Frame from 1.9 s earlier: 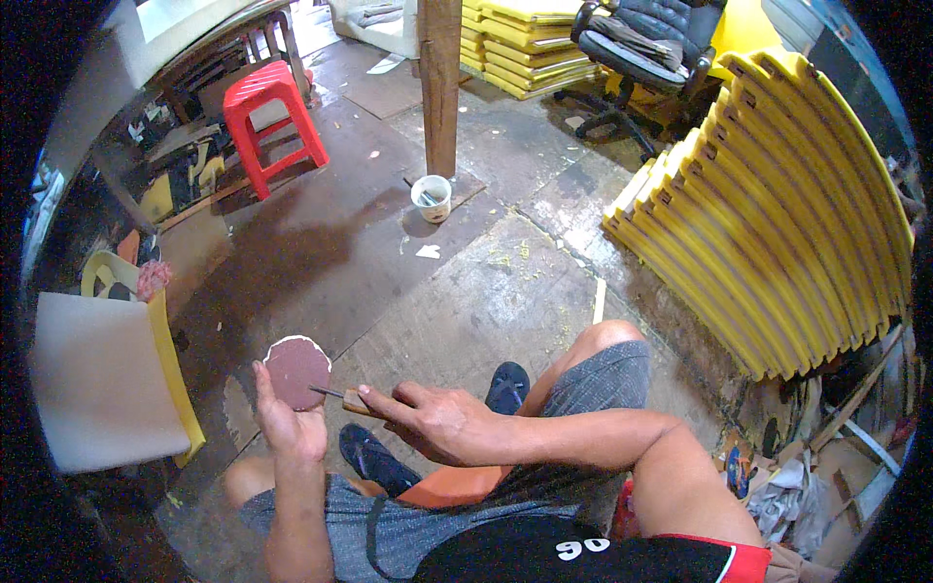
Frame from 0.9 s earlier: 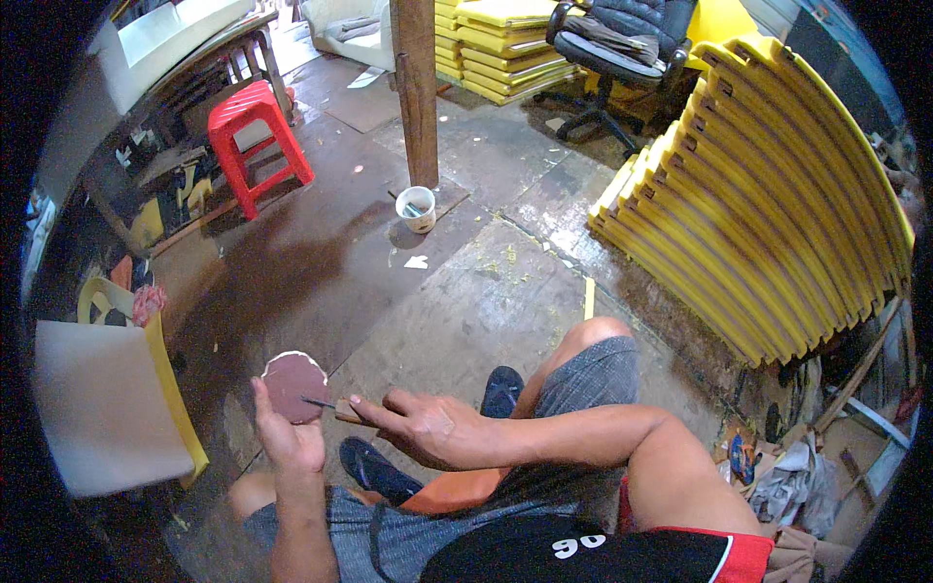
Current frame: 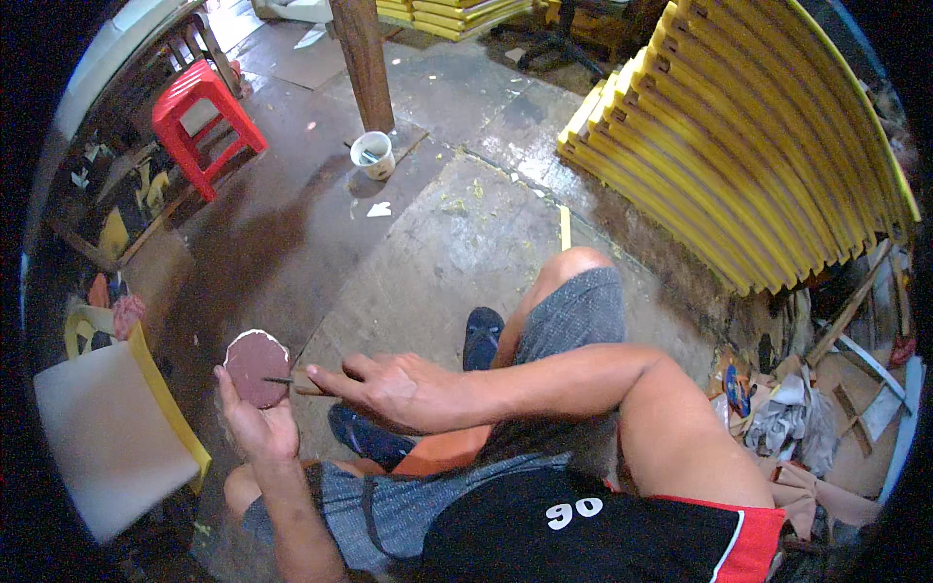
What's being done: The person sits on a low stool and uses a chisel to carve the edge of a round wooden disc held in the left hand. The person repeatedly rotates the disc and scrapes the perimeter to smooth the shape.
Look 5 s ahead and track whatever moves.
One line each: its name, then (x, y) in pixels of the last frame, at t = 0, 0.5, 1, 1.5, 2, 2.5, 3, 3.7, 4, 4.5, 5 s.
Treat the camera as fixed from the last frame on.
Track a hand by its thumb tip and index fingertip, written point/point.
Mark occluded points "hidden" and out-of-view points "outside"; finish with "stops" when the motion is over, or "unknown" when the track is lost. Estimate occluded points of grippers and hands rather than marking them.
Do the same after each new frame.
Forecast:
round reddish-brown sanding disc: (258, 369) (251, 371) (252, 371) (253, 371) (260, 372) (260, 372) (207, 376) (250, 371) stops
wooden-handled chisel: (309, 385) (316, 387) (317, 389) (314, 388) (312, 387) (307, 384) (335, 371) (316, 377) (319, 384) (312, 383) (309, 381)
left hand: (216, 368)/(239, 346) (211, 368)/(233, 346) (211, 370)/(234, 346) (210, 370)/(233, 346) (215, 371)/(238, 347) (213, 371)/(236, 348) (178, 382)/(191, 362) (204, 372)/(224, 347) stops
right hand: (366, 406)/(320, 371) (372, 408)/(320, 369) (369, 407)/(319, 370) (365, 407)/(315, 369) (364, 404)/(314, 368) (363, 402)/(315, 366) (367, 397)/(339, 354) (339, 385)/(336, 387) (343, 390)/(343, 394) (336, 392)/(335, 390) (334, 389)/(333, 389)

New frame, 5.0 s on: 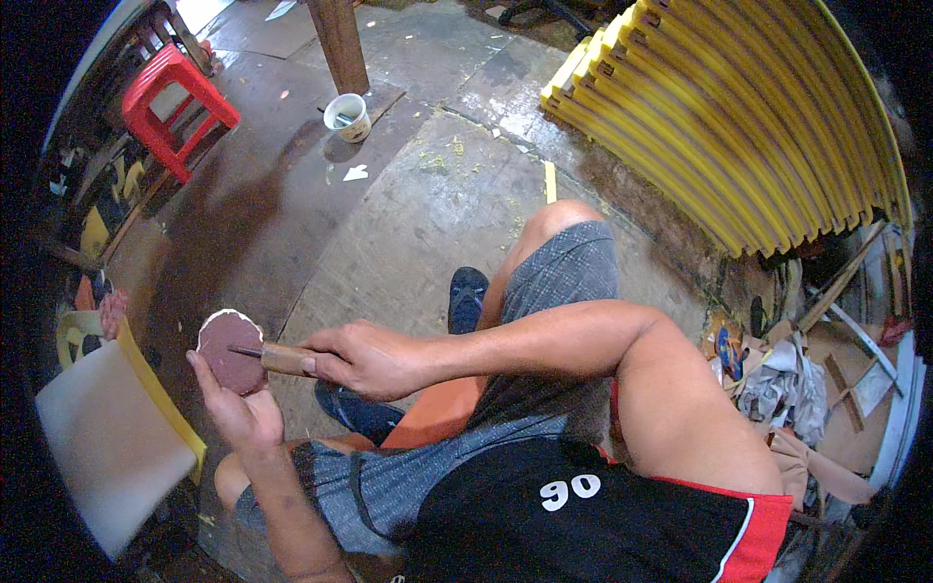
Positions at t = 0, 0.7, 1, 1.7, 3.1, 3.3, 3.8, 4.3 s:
round reddish-brown sanding disc: (232, 351) (225, 354) (226, 352) (229, 354) (228, 353) (232, 351) (202, 345) (229, 349)
wooden-handled chisel: (283, 359) (291, 370) (289, 370) (287, 364) (289, 370) (285, 363) (305, 332) (315, 350)
left hand: (185, 355)/(204, 328) (184, 356)/(204, 329) (184, 356)/(206, 329) (183, 358)/(206, 329) (183, 355)/(208, 327) (185, 353)/(210, 325) (158, 359)/(179, 324) (178, 365)/(208, 323)
right hand: (308, 365)/(309, 365) (316, 374)/(317, 370) (313, 375)/(313, 370) (312, 370)/(314, 367) (318, 375)/(317, 370) (311, 372)/(308, 365) (323, 341)/(319, 336) (335, 341)/(328, 349)

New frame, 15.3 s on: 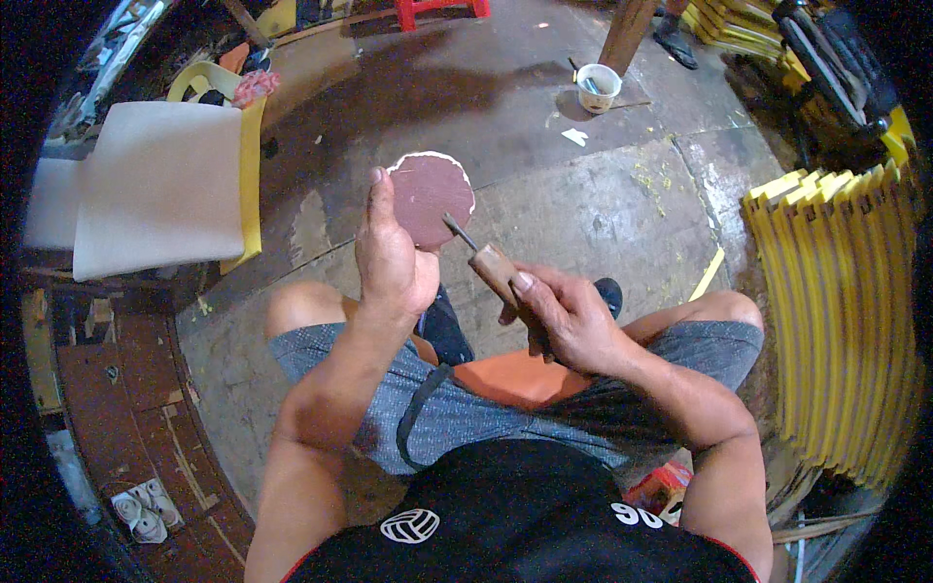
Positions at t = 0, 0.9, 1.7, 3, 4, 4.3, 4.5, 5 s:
right hand: (522, 275)/(499, 267) (521, 271)/(497, 269) (523, 276)/(499, 270) (519, 309)/(505, 247) (515, 311)/(498, 249) stops

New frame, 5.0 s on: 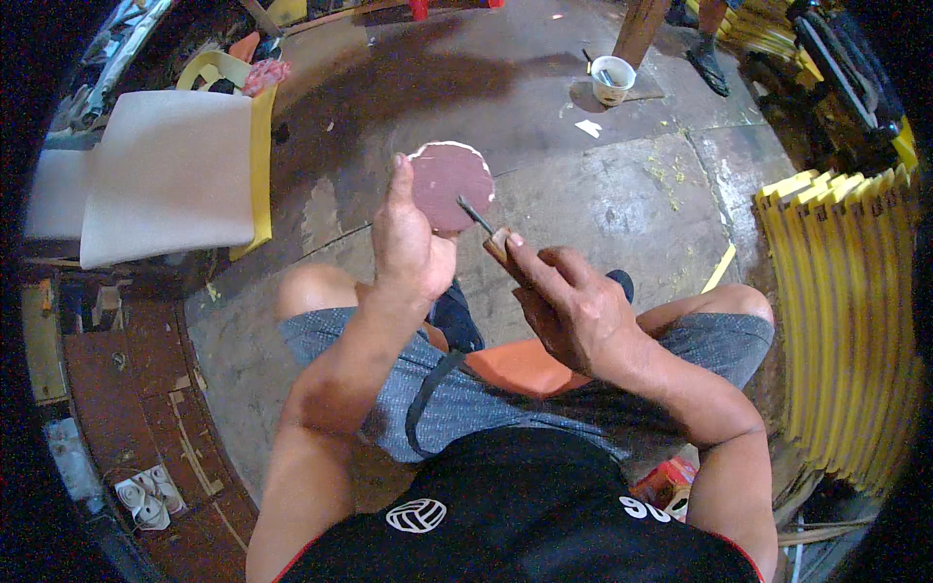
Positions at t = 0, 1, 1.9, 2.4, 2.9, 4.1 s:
round reddish-brown sanding disc: (450, 187) (454, 186) (458, 191) (449, 182) (440, 186) (410, 167)
wooden-handled chisel: (504, 252) (502, 242) (503, 239) (501, 239) (500, 256) (530, 235)
left hand: (394, 158)/(434, 151) (393, 160)/(430, 150) (397, 160)/(435, 153) (389, 160)/(429, 152) (391, 164)/(427, 158) (357, 152)/(392, 142)
right hand: (533, 297)/(515, 236) (532, 295)/(514, 235) (535, 297)/(516, 232) (530, 299)/(513, 236) (525, 301)/(511, 239) (555, 265)/(539, 240)

